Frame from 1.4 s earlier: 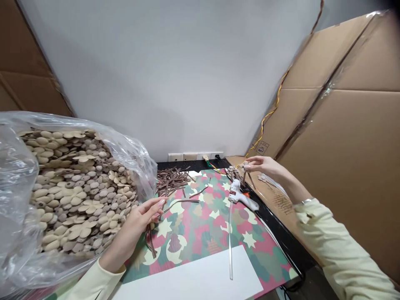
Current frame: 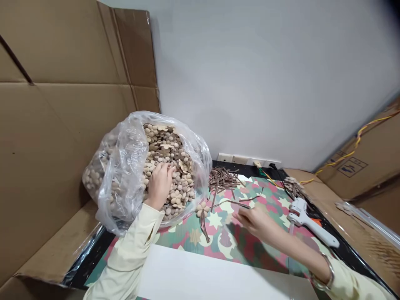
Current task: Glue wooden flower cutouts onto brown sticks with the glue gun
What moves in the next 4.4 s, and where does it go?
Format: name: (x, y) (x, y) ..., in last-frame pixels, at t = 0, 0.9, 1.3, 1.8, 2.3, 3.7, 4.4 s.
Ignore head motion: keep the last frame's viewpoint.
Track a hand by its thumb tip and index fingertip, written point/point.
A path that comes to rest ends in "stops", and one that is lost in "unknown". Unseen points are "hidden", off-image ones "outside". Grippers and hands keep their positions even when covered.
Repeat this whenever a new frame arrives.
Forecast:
beige wooden flower cutout: hidden (165, 158) (163, 152) (230, 208) (234, 215) (230, 213) (229, 213)
folded brown stick: (241, 204) (242, 205) (242, 205) (247, 215) (244, 223) (244, 211) (244, 211)
white hot glue gun: (306, 220) (306, 220) (306, 220) (306, 220) (306, 220) (320, 209) (276, 243)
left hand: (173, 168)/(173, 166) (164, 161)/(165, 156) (162, 158)/(165, 147) (233, 204)/(233, 206) (241, 212)/(240, 219) (234, 207)/(231, 210) (231, 208)/(233, 212)

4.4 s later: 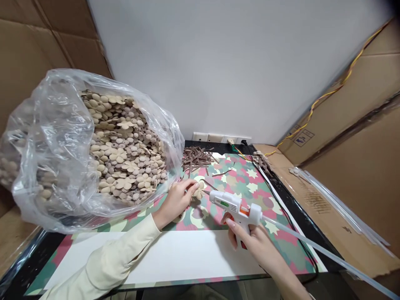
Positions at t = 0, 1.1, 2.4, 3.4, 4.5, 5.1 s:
right hand: (230, 221)/(229, 237) (227, 220)/(234, 245) (228, 220)/(237, 245) (230, 223)/(238, 249) (230, 220)/(239, 246) (231, 221)/(241, 248)

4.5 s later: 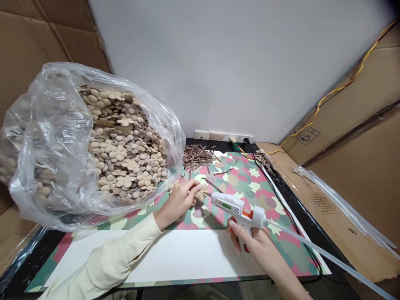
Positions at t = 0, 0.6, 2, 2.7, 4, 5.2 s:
beige wooden flower cutout: (201, 191) (201, 192) (192, 180) (188, 177) (196, 187) (207, 200)
folded brown stick: (214, 185) (214, 185) (214, 185) (213, 185) (202, 200) (217, 204)
white hot glue gun: (239, 211) (241, 212) (274, 184) (273, 194) stops
left hand: (200, 186)/(202, 192) (200, 186)/(202, 191) (192, 175)/(194, 178) (187, 169)/(188, 173) (197, 181)/(199, 186) (208, 192)/(211, 197)
right hand: (232, 221)/(241, 247) (233, 222)/(243, 249) (271, 195)/(276, 195) (210, 177)/(205, 176) (216, 193)/(216, 195) (211, 191)/(210, 198)

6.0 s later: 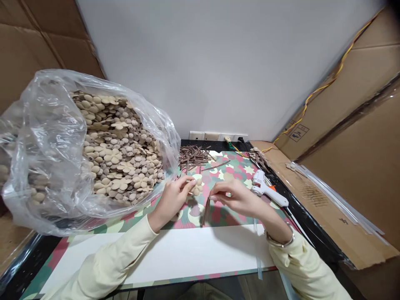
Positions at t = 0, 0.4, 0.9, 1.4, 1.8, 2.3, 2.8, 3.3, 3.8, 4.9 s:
beige wooden flower cutout: (196, 187) (201, 192) (199, 191) (208, 208) (206, 206) (197, 191) (201, 197) (201, 199) (203, 190) (203, 188)
folded brown stick: (206, 209) (207, 207) (204, 201) (207, 202) (209, 202) (212, 203) (203, 207) (203, 208) (203, 206) (201, 205)
left hand: (195, 182)/(197, 185) (199, 188)/(203, 192) (198, 186)/(200, 188) (208, 199)/(210, 205) (207, 197)/(210, 203) (199, 185)/(201, 190) (202, 190)/(204, 196) (204, 192)/(204, 194) (206, 195)/(206, 194) (202, 189)/(202, 191)
right hand: (215, 196)/(213, 204) (210, 194)/(206, 199) (214, 192)/(207, 197) (210, 189)/(210, 194) (207, 191)/(206, 193) (215, 195)/(217, 201) (209, 191)/(206, 197) (208, 190)/(210, 190) (212, 189)/(217, 183) (207, 194)/(215, 180)

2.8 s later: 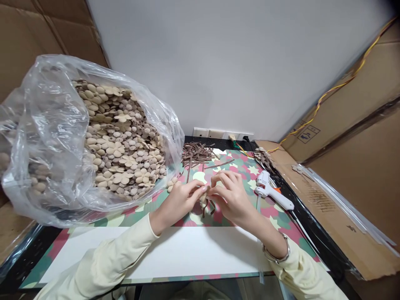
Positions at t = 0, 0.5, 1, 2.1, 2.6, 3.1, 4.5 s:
beige wooden flower cutout: (204, 196) (204, 198) (207, 189) (206, 187) stops
left hand: (205, 189)/(207, 194) (207, 190)/(208, 193) (210, 194)/(210, 193) (205, 188)/(205, 189) (205, 186)/(204, 186) (206, 188)/(204, 194) (205, 193)/(204, 195)
right hand: (213, 190)/(210, 196) (212, 189)/(214, 189) (217, 188)/(221, 182) (211, 193)/(219, 179) (208, 194)/(216, 179) (208, 195)/(216, 180) (231, 182)/(228, 175)

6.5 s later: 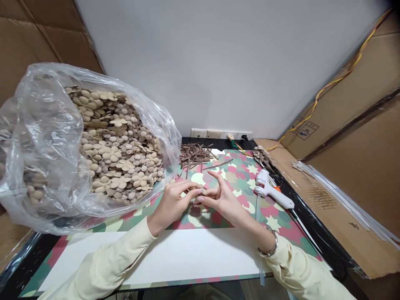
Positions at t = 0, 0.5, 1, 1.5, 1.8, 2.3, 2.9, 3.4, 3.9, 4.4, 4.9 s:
beige wooden flower cutout: (199, 195) (201, 191) (197, 187) (196, 189) (197, 190) (198, 191) (262, 146) hidden hidden hidden hidden
folded brown stick: (201, 207) (203, 205) (200, 200) (198, 206) (200, 206) (201, 207) (262, 156) hidden hidden hidden hidden
left hand: (199, 190)/(203, 191) (202, 188)/(204, 190) (199, 184)/(204, 187) (199, 186)/(201, 183) (198, 186)/(199, 182) (201, 189)/(200, 187) (196, 180)/(195, 177) (195, 181)/(198, 185) (199, 188)/(203, 190) (201, 194)/(200, 200) (191, 184)/(190, 191)
right hand: (201, 198)/(207, 173) (207, 191)/(218, 163) (202, 204)/(203, 181) (205, 192)/(213, 168) (201, 197)/(210, 170) (204, 194)/(217, 165) (261, 144)/(280, 132) (269, 155)/(245, 160) (222, 176)/(198, 190) (223, 177)/(203, 196) (233, 176)/(225, 208)

